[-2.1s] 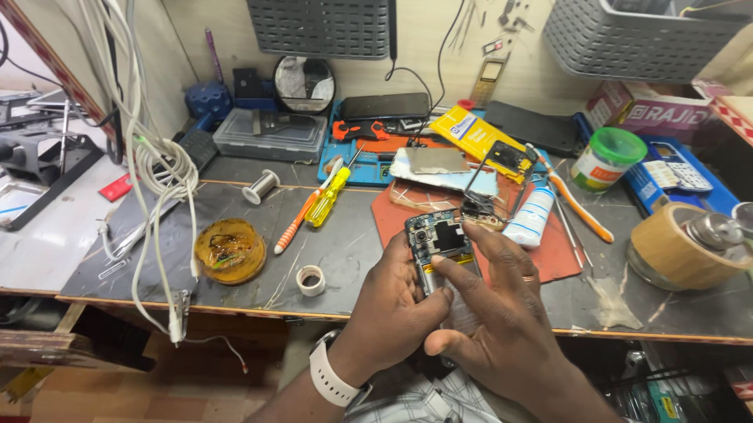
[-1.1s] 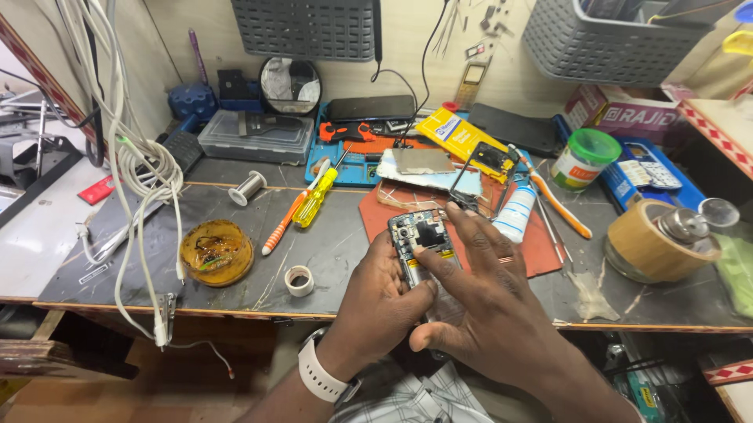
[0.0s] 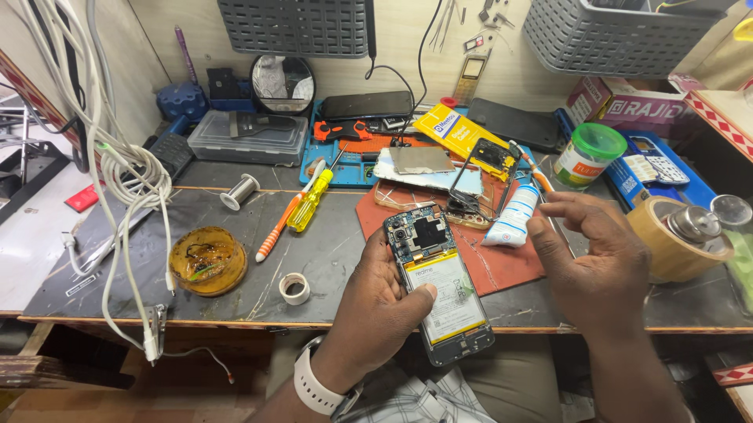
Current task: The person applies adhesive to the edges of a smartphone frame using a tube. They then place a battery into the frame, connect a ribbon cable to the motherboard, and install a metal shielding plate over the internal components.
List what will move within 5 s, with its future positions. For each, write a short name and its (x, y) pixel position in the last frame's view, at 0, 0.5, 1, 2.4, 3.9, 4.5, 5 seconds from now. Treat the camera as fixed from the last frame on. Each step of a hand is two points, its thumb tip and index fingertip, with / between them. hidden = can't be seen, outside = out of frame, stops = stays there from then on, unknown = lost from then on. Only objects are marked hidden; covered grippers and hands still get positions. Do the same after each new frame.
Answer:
opened smartphone with exposed battery: (438, 283) (440, 287) (438, 286) (429, 278) (420, 269) (423, 275) (416, 277)
black phone mid-frame with shield plate: (479, 179) (479, 179) (480, 179) (508, 226) (509, 239) (420, 261) (413, 266)
left hand: (432, 291)/(419, 226) (433, 296)/(423, 232) (432, 294)/(422, 233) (422, 287)/(408, 229) (408, 283)/(390, 225) (375, 255)/(390, 224) (396, 263)/(394, 228)
right hand: (531, 223)/(545, 209) (488, 223)/(504, 196) (468, 217)/(485, 200) (574, 262)/(565, 250) (517, 211)/(530, 200) (429, 233)/(439, 223) (429, 248)/(439, 235)

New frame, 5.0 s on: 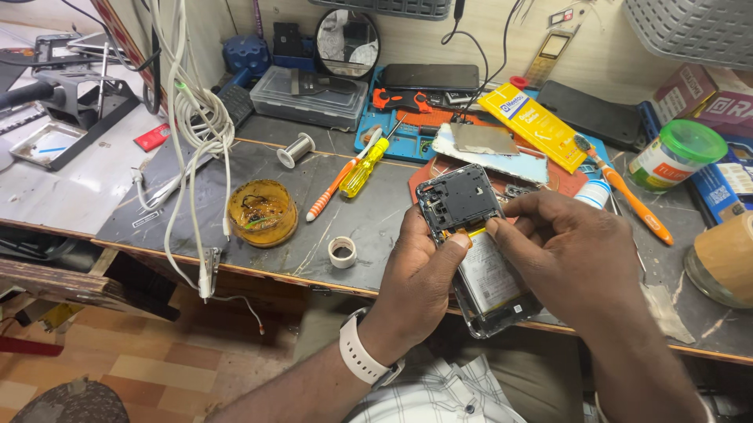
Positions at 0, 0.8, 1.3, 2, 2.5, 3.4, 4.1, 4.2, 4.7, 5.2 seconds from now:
left hand: (462, 239)/(461, 203) (467, 249)/(463, 218) (461, 246)/(459, 212) (461, 245)/(457, 220) (460, 239)/(451, 222) (464, 237)/(447, 224) (473, 253)/(461, 220) (475, 258)/(461, 226) (477, 259)/(469, 220) (474, 253)/(465, 225)
right hand: (496, 229)/(507, 217) (502, 231)/(513, 219) (495, 220)/(506, 210) (493, 222)/(505, 207) (486, 253)/(463, 231) (489, 265)/(460, 231) (528, 251)/(517, 212) (552, 254)/(562, 218) (534, 287)/(548, 270) (516, 281)/(514, 254)

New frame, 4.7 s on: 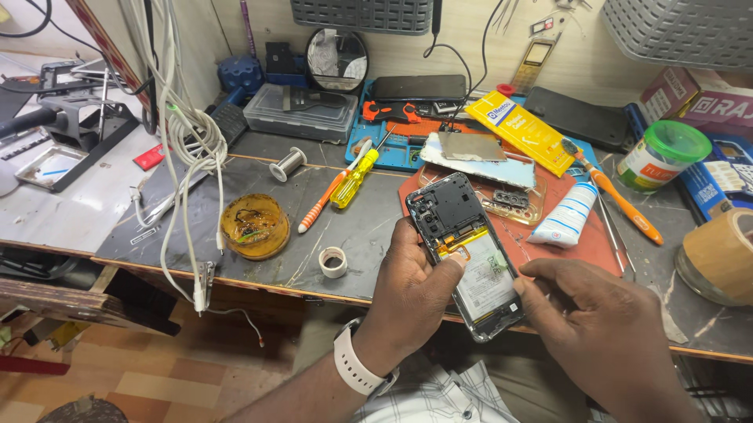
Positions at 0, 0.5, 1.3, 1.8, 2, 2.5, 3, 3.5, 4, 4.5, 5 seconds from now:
left hand: (460, 260)/(451, 223) (457, 255)/(448, 227) (453, 253)/(438, 221) (450, 252)/(438, 224) (450, 253)/(436, 224) (450, 250)/(437, 222) (452, 250)/(436, 223) (448, 250)/(436, 224) (447, 250)/(432, 224) stops
right hand: (517, 286)/(531, 269) (496, 280)/(493, 255) (472, 265)/(446, 240) (473, 266)/(447, 240) (473, 267)/(445, 240) (479, 263)/(449, 235) (483, 269)/(444, 243) (478, 261)/(449, 237) (482, 268)/(444, 244) stops

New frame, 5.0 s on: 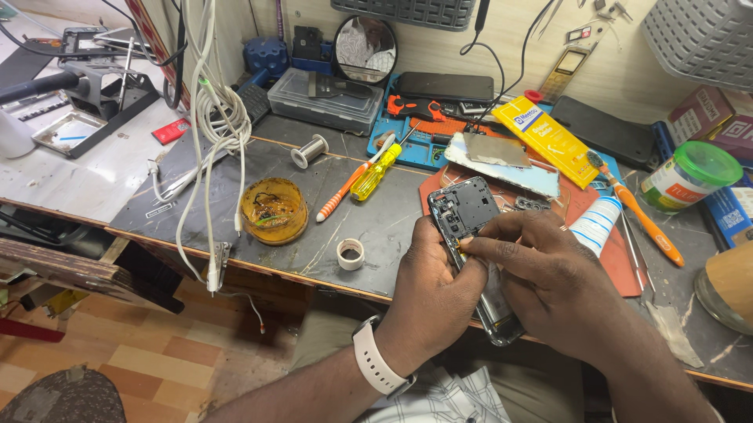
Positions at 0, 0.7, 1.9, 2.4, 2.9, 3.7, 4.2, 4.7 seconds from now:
left hand: (478, 257)/(458, 232) (476, 255)/(459, 231) (479, 258)/(462, 227) (484, 256)/(465, 227) (479, 258)/(463, 227) (482, 258)/(466, 228) (482, 252)/(466, 228) (480, 266)/(475, 228)
right hand: (510, 279)/(473, 249) (507, 273)/(476, 242) (513, 279)/(476, 247) (520, 279)/(477, 251) (518, 278)/(478, 250) (514, 279)/(475, 249) (498, 287)/(472, 249) (549, 288)/(566, 247)

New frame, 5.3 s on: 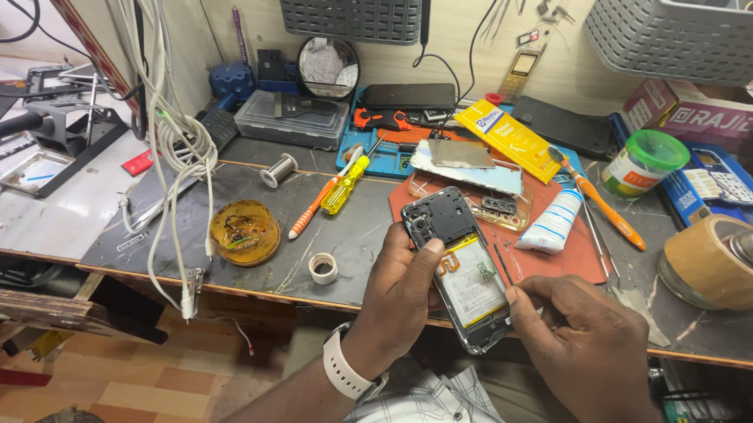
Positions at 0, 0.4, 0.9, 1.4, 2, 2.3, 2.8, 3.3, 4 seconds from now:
opened smartphone with exposed battery: (460, 270) (464, 270) (469, 269) (465, 274) (465, 284) (469, 284) (477, 284) (482, 292) (484, 300)
black phone mid-frame with shield plate: (459, 267) (463, 267) (467, 266) (465, 271) (465, 280) (469, 281) (478, 281) (482, 289) (485, 297)
left hand: (435, 246)/(439, 233) (428, 245)/(439, 223) (433, 246)/(446, 226) (421, 246)/(444, 226) (424, 244)/(453, 224) (428, 246)/(456, 225) (443, 248)/(465, 233) (457, 255)/(476, 245) (453, 251)/(474, 263)
right hand: (514, 299)/(524, 287) (528, 305)/(528, 290) (525, 301)/(511, 296) (504, 301)/(509, 290) (491, 312)/(503, 297) (498, 293)/(509, 278) (513, 274)/(507, 268) (513, 226)/(500, 233) (498, 219)/(496, 216)

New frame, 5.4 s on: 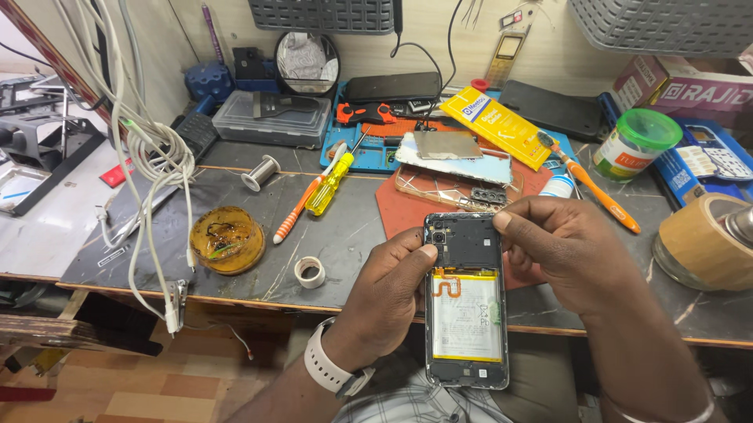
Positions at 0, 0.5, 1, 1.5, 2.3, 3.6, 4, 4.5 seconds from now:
opened smartphone with exposed battery: (466, 298) (462, 297) (461, 294) (463, 296) (461, 282) (462, 224) stops
black phone mid-frame with shield plate: (466, 295) (462, 294) (461, 290) (463, 292) (460, 279) (460, 222) stops
left hand: (432, 246)/(456, 257) (424, 246)/(451, 250) (425, 245)/(449, 250) (429, 246)/(456, 251) (417, 240)/(443, 236) (458, 295)/(436, 201) (461, 303)/(443, 199) (447, 269)/(448, 204)
right hand: (503, 221)/(501, 240) (578, 255)/(575, 237) (630, 341)/(649, 316) (502, 257)/(486, 256) (511, 274)/(495, 279) (533, 255)/(506, 257) (531, 255)/(505, 248) (535, 255)/(503, 254)

